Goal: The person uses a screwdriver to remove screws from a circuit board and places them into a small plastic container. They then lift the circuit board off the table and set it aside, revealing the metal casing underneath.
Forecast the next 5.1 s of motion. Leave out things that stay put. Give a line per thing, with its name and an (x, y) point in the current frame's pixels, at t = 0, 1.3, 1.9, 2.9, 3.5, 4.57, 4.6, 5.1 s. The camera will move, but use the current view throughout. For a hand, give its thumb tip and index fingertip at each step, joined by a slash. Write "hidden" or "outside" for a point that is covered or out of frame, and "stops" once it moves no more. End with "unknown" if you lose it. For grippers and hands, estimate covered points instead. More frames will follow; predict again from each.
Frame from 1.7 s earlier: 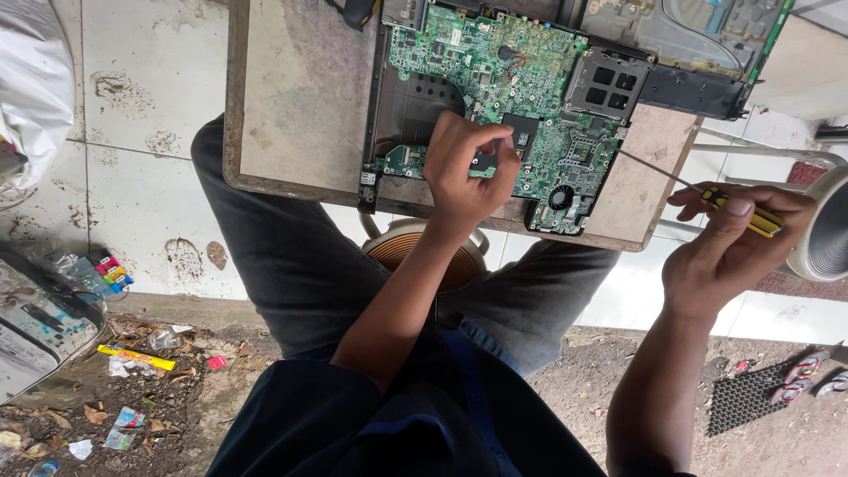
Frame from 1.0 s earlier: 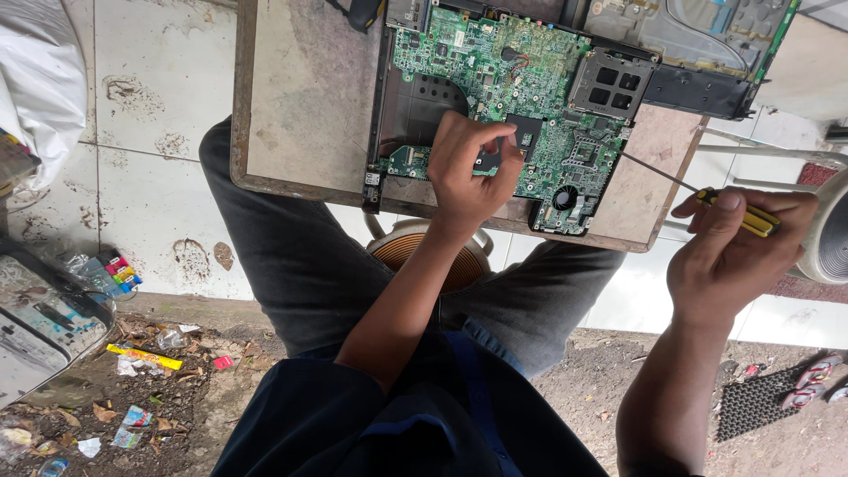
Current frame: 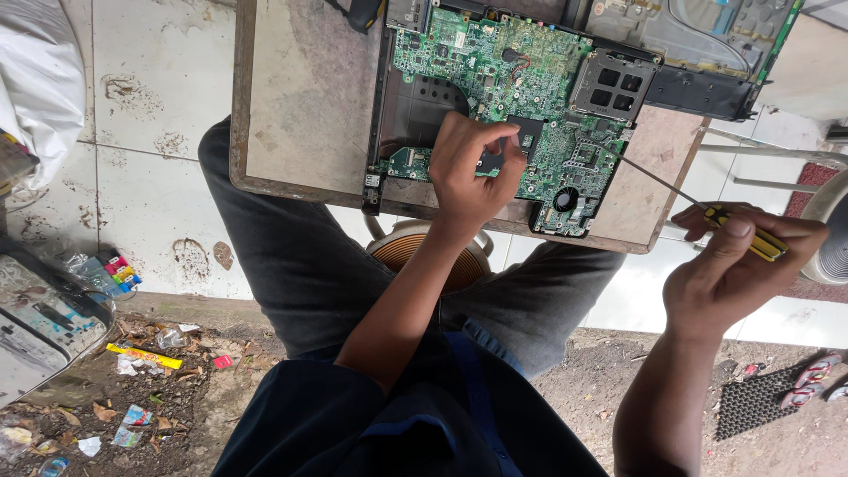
thin screwdriver with yellow and black striped handle: (714, 216) (719, 155) (718, 159) (719, 148) (739, 131) (597, 128) (598, 128) (604, 134)
right hand: (745, 218)/(754, 224) (736, 141)/(755, 157) (741, 136)/(747, 138) (704, 139)/(765, 109) (734, 134)/(784, 130) (582, 137)/(586, 136) (582, 137)/(585, 135) (588, 142)/(589, 130)

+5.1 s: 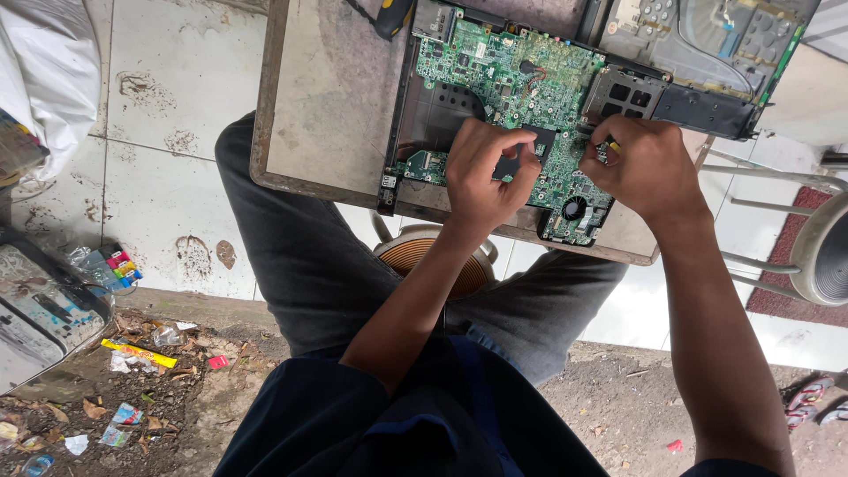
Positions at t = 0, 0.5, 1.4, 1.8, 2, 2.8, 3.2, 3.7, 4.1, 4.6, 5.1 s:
thin screwdriver with yellow and black striped handle: (611, 147) (598, 143) (610, 142) (605, 138) (608, 138) (629, 139) (614, 140) stops
right hand: (595, 155)/(597, 143) (590, 150)/(599, 148) (596, 149)/(598, 148) (598, 146)/(598, 150) (595, 148)/(594, 148) (608, 141)/(600, 142) (596, 145)/(594, 148) stops

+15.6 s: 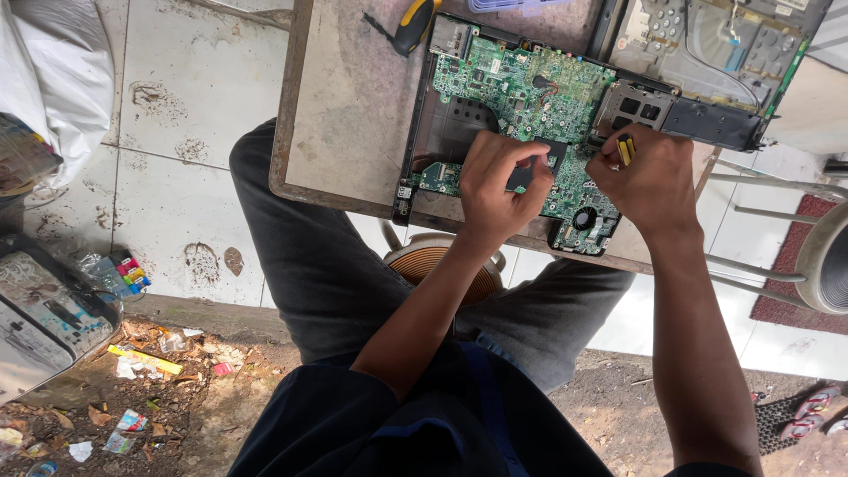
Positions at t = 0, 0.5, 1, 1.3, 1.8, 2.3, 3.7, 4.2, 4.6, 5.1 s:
thin screwdriver with yellow and black striped handle: (625, 151) (625, 152) (619, 156) (606, 162) (688, 99) outside (795, 104) (742, 179) (662, 179) (645, 214)
green laptop circuit board: (551, 129) (551, 129) (551, 129) (551, 129) (551, 129) (551, 129) (551, 129) (551, 129) (551, 129) (557, 151)
small translucent blue plastic compartment box: (517, 4) (517, 4) (517, 4) outside outside outside outside hidden hidden hidden
left hand: (540, 156)/(547, 152) (539, 155)/(547, 151) (549, 152)/(555, 142) (550, 7)/outside (554, 18)/outside outside (543, 28)/outside unknown
right hand: (604, 159)/(605, 159) (605, 162)/(607, 161) (598, 158)/(605, 158) (597, 152)/(600, 151) (653, 84)/(656, 80) outside outside/(810, 69) (736, 158)/(731, 163) (659, 159)/(665, 152) (655, 156)/(645, 170)

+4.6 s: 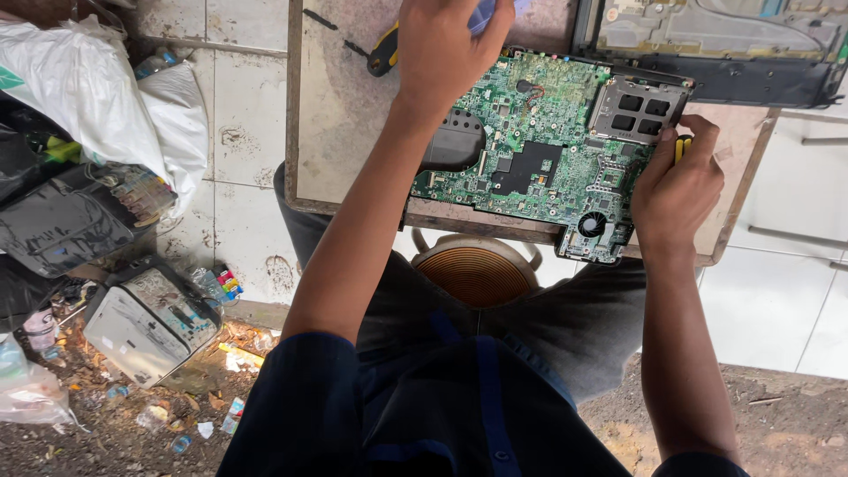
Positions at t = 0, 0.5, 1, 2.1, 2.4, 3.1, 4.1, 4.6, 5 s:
thin screwdriver with yellow and black striped handle: (681, 154) (674, 196) (674, 197) (670, 206) (666, 209) (661, 211) (658, 210) (653, 216) (648, 227)
green laptop circuit board: (550, 140) (549, 138) (557, 134) (552, 134) (531, 127) (518, 104) (532, 108) (705, 29) (722, 17)
right hand: (674, 132)/(681, 123) (679, 129)/(668, 146) (680, 133)/(665, 150) (677, 129)/(661, 145) (676, 130)/(665, 157) (679, 131)/(663, 155) (680, 136)/(659, 149) (667, 141)/(656, 154) (666, 153)/(652, 162)

